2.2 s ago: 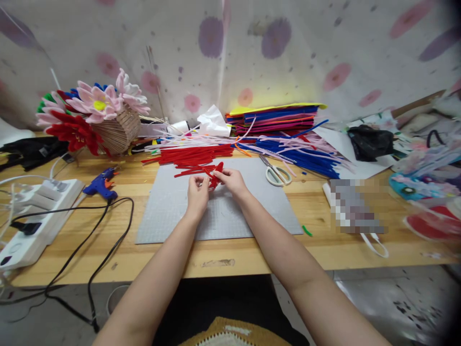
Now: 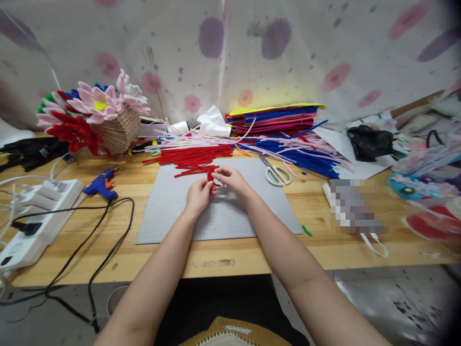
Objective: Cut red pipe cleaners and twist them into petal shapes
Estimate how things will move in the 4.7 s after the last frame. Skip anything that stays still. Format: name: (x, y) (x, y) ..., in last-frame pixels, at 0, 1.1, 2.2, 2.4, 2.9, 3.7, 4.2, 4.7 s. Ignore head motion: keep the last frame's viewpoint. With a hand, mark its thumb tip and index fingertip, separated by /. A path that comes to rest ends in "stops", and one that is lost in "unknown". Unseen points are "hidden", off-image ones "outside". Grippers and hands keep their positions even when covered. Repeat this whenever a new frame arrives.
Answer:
left hand: (213, 181)/(214, 185) (215, 182)/(218, 182) (210, 178)/(211, 184) (208, 179)/(209, 184) (207, 178)/(208, 184) (222, 183)/(220, 188) (223, 184)/(219, 189) (218, 182)/(214, 186)

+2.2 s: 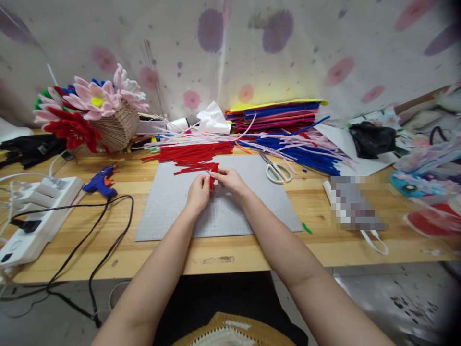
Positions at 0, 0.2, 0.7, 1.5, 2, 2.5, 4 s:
left hand: (210, 176)/(211, 182) (207, 177)/(209, 181) (207, 175)/(208, 181) (222, 180)/(219, 185) (222, 182)/(219, 187) (218, 179)/(214, 184) (206, 177)/(205, 179)

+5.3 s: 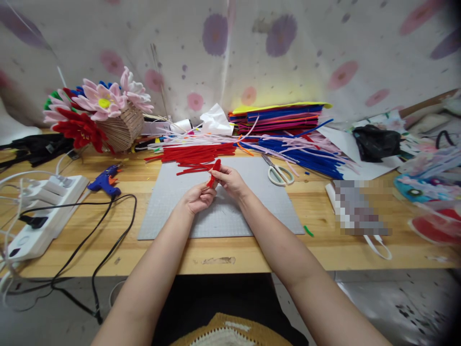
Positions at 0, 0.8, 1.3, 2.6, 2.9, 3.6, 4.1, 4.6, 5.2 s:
left hand: (213, 181)/(213, 177) (218, 180)/(215, 176) (220, 183)/(220, 185) (219, 184)/(219, 185) (221, 185)/(216, 177) (218, 179)/(217, 183) (211, 180)/(216, 177) (218, 180)/(216, 179) (217, 180)/(217, 184)
right hand: (212, 173)/(210, 171) (214, 172)/(214, 172) (213, 178)/(213, 178) (214, 179)/(213, 181) (216, 174)/(218, 175) (216, 171)/(219, 175) (213, 172)/(214, 173) (217, 170)/(220, 175) (211, 172)/(218, 177)

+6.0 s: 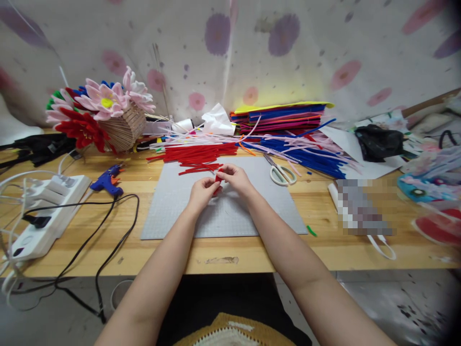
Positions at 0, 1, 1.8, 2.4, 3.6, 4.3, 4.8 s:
twisted red pipe cleaner petal: (218, 181) (214, 183) (213, 180) (212, 179) (209, 179) stops
left hand: (222, 182)/(219, 185) (216, 180)/(213, 182) (210, 173)/(210, 172) (212, 175)/(211, 176) stops
right hand: (216, 173)/(219, 174) (214, 177)/(215, 177) (212, 176)/(214, 182) (210, 177)/(213, 183) (212, 177)/(213, 179) stops

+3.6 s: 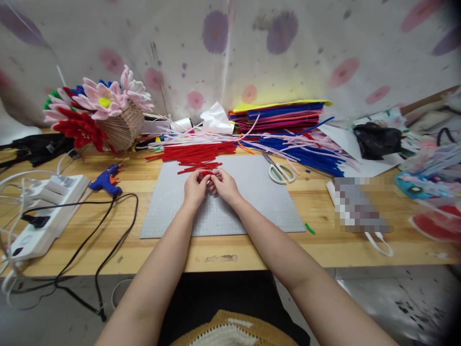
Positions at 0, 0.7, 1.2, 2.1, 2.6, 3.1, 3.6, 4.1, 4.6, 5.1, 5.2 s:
left hand: (209, 176)/(209, 174) (209, 175)/(209, 173) (210, 176)/(209, 175) (209, 175)/(208, 175) (210, 175)/(210, 174) (211, 179)/(211, 178) (210, 184)/(211, 183) (213, 180)/(213, 179) (210, 181)/(210, 181) stops

